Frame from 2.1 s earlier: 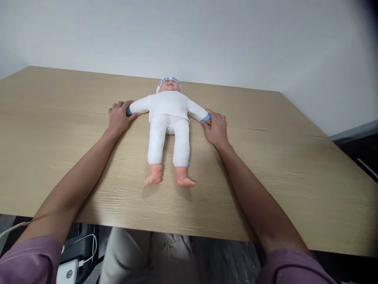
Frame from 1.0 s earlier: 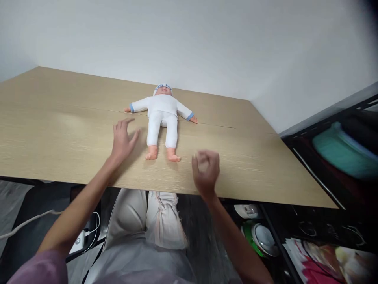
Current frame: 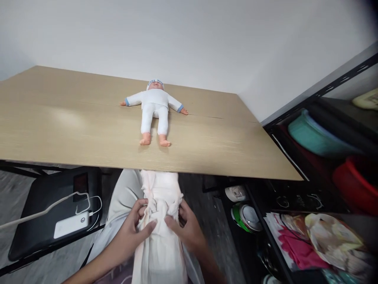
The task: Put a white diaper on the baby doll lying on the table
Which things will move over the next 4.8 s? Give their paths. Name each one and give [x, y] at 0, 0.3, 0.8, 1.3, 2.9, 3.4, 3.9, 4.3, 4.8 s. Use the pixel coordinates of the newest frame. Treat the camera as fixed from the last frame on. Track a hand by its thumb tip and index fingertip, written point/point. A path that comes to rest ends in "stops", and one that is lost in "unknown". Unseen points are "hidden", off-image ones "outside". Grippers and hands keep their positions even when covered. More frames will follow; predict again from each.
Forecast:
baby doll in white outfit: [155, 106] [155, 106] [155, 106] [155, 106] [152, 97] [153, 102] [154, 106] [155, 118] [155, 118]
white disposable diaper: [159, 219] [155, 191] [150, 182] [151, 176] hidden [149, 119] [149, 119] [149, 119] [151, 114]
left hand: [157, 220]/[153, 203] [150, 198]/[143, 183] [146, 185]/[140, 180] [133, 164]/[136, 152] [167, 99]/[172, 91] [161, 118]/[168, 111] [133, 133]/[144, 132] [144, 135]/[146, 133] [147, 118]/[146, 120]
right hand: [165, 216]/[167, 198] [158, 194]/[167, 177] [163, 180]/[172, 168] [142, 164]/[146, 149] unknown

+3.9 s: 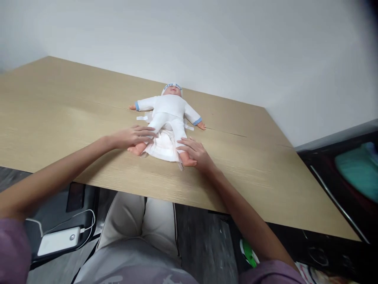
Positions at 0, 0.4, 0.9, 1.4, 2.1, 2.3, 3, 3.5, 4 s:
baby doll in white outfit: [169, 115] [170, 126] stops
white disposable diaper: [164, 140] [164, 140] [168, 134] [170, 116] [172, 135] [171, 136] [170, 136] [169, 133] [164, 135]
left hand: [139, 145]/[153, 145] [153, 151]/[155, 146] [160, 131]/[157, 131] [166, 99]/[158, 108] [175, 115]/[178, 114] [187, 134]/[187, 128] [182, 138]/[185, 123] [157, 117]/[157, 115] [145, 134]/[136, 135]
right hand: [186, 152]/[176, 150] [191, 149]/[178, 149] [182, 141]/[179, 143] [183, 104]/[180, 111] [191, 139]/[194, 140] [189, 141]/[197, 143] [178, 122]/[182, 127] [187, 136]/[179, 125] [160, 122]/[159, 116]

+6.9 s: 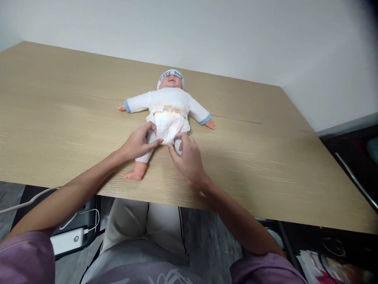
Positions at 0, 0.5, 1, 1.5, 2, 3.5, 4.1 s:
baby doll in white outfit: [168, 115] [168, 115] [168, 115] [168, 115] [168, 115] [183, 143] outside
white disposable diaper: [168, 125] [169, 126] [167, 126] [167, 126] [168, 126] outside outside
left hand: [163, 141]/[155, 134] [163, 141]/[153, 130] [163, 134]/[156, 137] [164, 133]/[156, 135] [164, 134]/[157, 134] [146, 130]/[134, 122] outside/[109, 277]
right hand: [170, 144]/[173, 141] [171, 144]/[178, 139] [165, 150]/[172, 137] [175, 138]/[182, 139] [172, 141]/[176, 143] [202, 115]/[202, 108] [170, 225]/[161, 212]

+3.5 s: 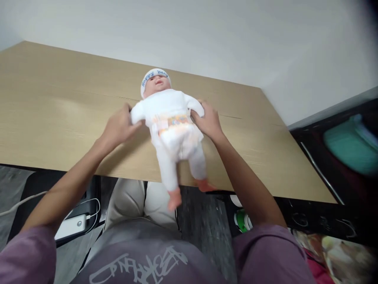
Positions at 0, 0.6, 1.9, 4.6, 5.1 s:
baby doll in white outfit: [172, 126] [154, 242] [156, 230] [145, 248] [145, 251]
left hand: [144, 121]/[133, 115] [115, 265]/[113, 247] outside/[141, 277] [183, 272]/[182, 252] outside/[187, 262]
right hand: [190, 109]/[191, 104] [164, 203]/[157, 192] [173, 205]/[171, 203] unknown

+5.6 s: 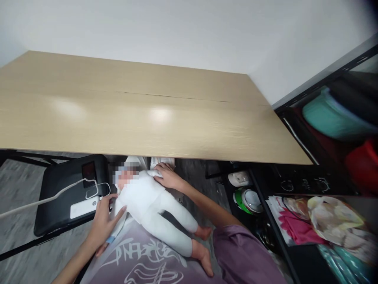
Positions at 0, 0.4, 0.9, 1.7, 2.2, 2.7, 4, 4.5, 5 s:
baby doll in white outfit: [151, 205] [151, 214] [168, 169] [160, 116] [160, 95] [160, 92] [158, 88] stops
white disposable diaper: [167, 196] [167, 196] [167, 196] [167, 196] [167, 196] [167, 196] [164, 197] [164, 188] [162, 178]
left hand: [126, 207]/[122, 198] [122, 224]/[121, 207] [141, 154]/[137, 145] [142, 108]/[134, 104] [146, 90]/[136, 85] [136, 91]/[131, 85] [160, 187]/[166, 186] [154, 181]/[149, 182] [154, 173]/[150, 168]
right hand: [154, 177]/[153, 172] [156, 179]/[151, 170] [189, 149]/[192, 145] [179, 109]/[183, 107] [178, 93]/[183, 88] [186, 97]/[188, 88] [171, 188]/[173, 180] [168, 182]/[170, 174] [165, 172]/[166, 167]

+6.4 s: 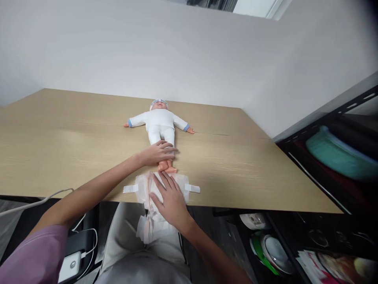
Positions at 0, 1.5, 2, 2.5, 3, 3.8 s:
white disposable diaper: [159, 204] [159, 152] [159, 152] [159, 152] [159, 144] [160, 138]
left hand: [163, 160]/[173, 162] [173, 141]/[179, 135] [135, 157]/[153, 154] [144, 159]/[154, 156] [150, 142]/[149, 144] [152, 124]/[149, 128]

